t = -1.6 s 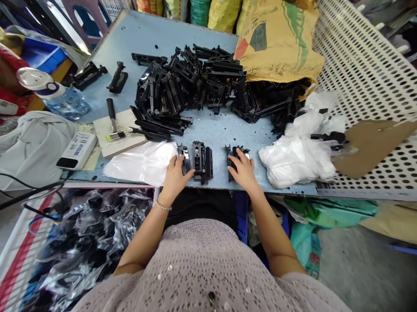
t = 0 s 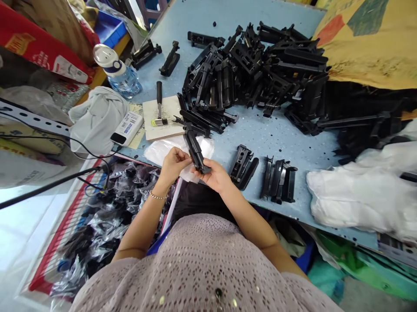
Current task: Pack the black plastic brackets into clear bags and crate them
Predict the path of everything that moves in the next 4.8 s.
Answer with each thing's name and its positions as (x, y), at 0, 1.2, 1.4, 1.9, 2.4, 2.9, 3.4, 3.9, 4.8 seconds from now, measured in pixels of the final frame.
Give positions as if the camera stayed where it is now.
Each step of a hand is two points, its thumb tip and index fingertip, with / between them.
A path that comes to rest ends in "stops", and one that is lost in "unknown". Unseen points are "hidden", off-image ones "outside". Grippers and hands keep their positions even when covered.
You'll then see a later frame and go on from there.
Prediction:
black plastic bracket: (194, 150) (196, 171) (203, 156) hidden hidden hidden hidden hidden hidden
black plastic bracket: (240, 165) (240, 165) (240, 165) (240, 165) (238, 169) (229, 146) (194, 149) (194, 169) (136, 210)
clear plastic bag: (188, 171) (183, 168) (201, 153) (97, 216) hidden hidden hidden hidden hidden
clear plastic bag: hidden hidden hidden hidden hidden (196, 158) (187, 168) (184, 169) (140, 209)
left hand: (193, 160)/(181, 158) (178, 168)/(186, 150) (198, 193)/(215, 177) (141, 211)/(138, 211) unknown
right hand: (202, 162)/(198, 160) (207, 175)/(194, 184) (205, 176)/(204, 180) (200, 193)/(195, 187) (240, 171)/(227, 166) (239, 155)/(237, 147) (203, 158)/(203, 159) (201, 180)/(204, 172) (204, 192)/(200, 191)

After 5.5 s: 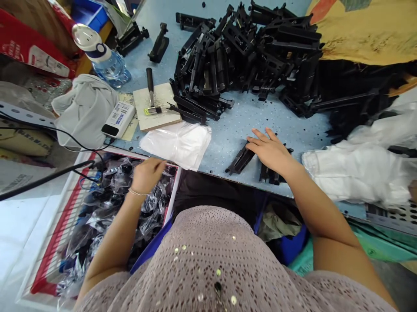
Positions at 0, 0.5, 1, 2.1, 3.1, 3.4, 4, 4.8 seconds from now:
black plastic bracket: (241, 159) (223, 139) (200, 126) (196, 153) hidden hidden hidden hidden
black plastic bracket: (267, 172) (267, 172) (267, 172) (267, 172) (268, 164) (254, 161) (225, 141) (210, 131)
clear plastic bag: hidden (191, 148) (188, 155) (186, 157) hidden hidden hidden hidden
left hand: (164, 163)/(164, 166) (189, 142)/(187, 145) (188, 145)/(186, 141) (176, 150)/(185, 130) unknown
right hand: (258, 149)/(243, 150) (227, 162)/(225, 146) (205, 143)/(195, 142) (203, 166)/(205, 170) (268, 155)/(255, 146) (265, 157)/(255, 151) (225, 160)/(220, 155) (211, 147)/(207, 146)

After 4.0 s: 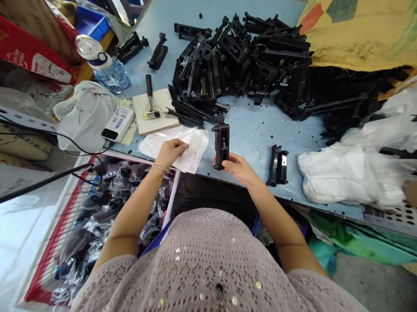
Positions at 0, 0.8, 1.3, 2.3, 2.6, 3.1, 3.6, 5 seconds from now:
black plastic bracket: (222, 145) (205, 133) (194, 149) hidden hidden hidden hidden hidden
black plastic bracket: (279, 166) (279, 166) (279, 166) (277, 164) (260, 160) (212, 146) (202, 140) (196, 165)
clear plastic bag: hidden hidden hidden hidden (192, 150) (189, 151) (184, 154) (187, 157)
left hand: (190, 147)/(186, 149) (170, 149)/(178, 145) (192, 177)/(208, 164) (135, 219)/(127, 223) (189, 162)/(188, 161) (189, 146)/(185, 148) (173, 147)/(175, 146) (182, 160)/(192, 142)
right hand: (221, 162)/(217, 158) (207, 150)/(204, 149) (204, 161)/(200, 168) (272, 177)/(283, 174) (259, 173)/(262, 173) (218, 161)/(211, 158) (209, 151)/(207, 153) (212, 171)/(203, 177)

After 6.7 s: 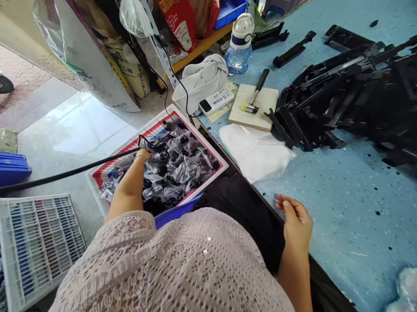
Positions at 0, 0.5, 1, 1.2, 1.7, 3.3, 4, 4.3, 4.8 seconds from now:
left hand: (159, 154)/(155, 151) (203, 195)/(202, 190) unknown
right hand: (284, 200)/(283, 198) (250, 198)/(245, 192) (222, 176)/(219, 171) (251, 189)/(246, 183) (324, 206)/(314, 195) (359, 210)/(340, 221) (368, 222)/(348, 232) (376, 217)/(360, 230) outside/(395, 239)

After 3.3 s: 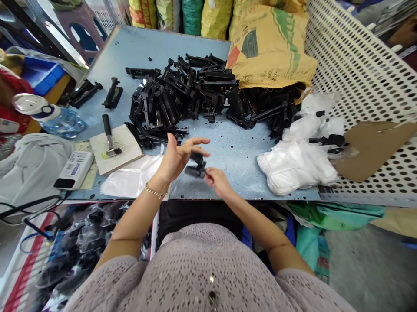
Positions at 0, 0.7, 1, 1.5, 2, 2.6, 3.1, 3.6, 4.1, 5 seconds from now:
black plastic bracket: (197, 165) (210, 157) (209, 170) (212, 163) (196, 155) (202, 172) stops
black plastic bracket: hidden hidden hidden hidden (163, 141) (164, 140) (187, 167) (195, 161) (197, 157) (203, 180)
black plastic bracket: hidden hidden hidden hidden hidden hidden (170, 133) (170, 133) (170, 133) (178, 157)
right hand: (207, 165)/(210, 178) (209, 171)/(210, 183) (217, 161)/(220, 172) (223, 153)/(226, 165) (203, 176)/(206, 184) (178, 150)/(179, 149) (195, 153)/(199, 160) (205, 154)/(205, 167) (207, 168)/(209, 172) (194, 158)/(194, 165)

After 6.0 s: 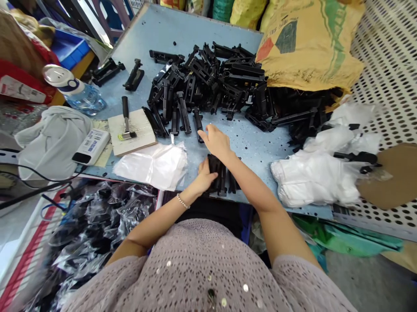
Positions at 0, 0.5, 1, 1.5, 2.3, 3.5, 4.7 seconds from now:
black plastic bracket: (207, 168) (213, 176) stops
black plastic bracket: (198, 124) (191, 152) (206, 160) (199, 143) (198, 166) (208, 161) (208, 161)
black plastic bracket: (184, 113) (184, 113) (184, 113) (184, 113) (184, 113) (189, 159) (198, 148)
right hand: (202, 132)/(205, 134) (205, 149)/(205, 151) (219, 142)/(219, 151) (197, 163)/(204, 175) (196, 135)/(196, 135) (196, 180)/(199, 181) (194, 172)/(202, 184)

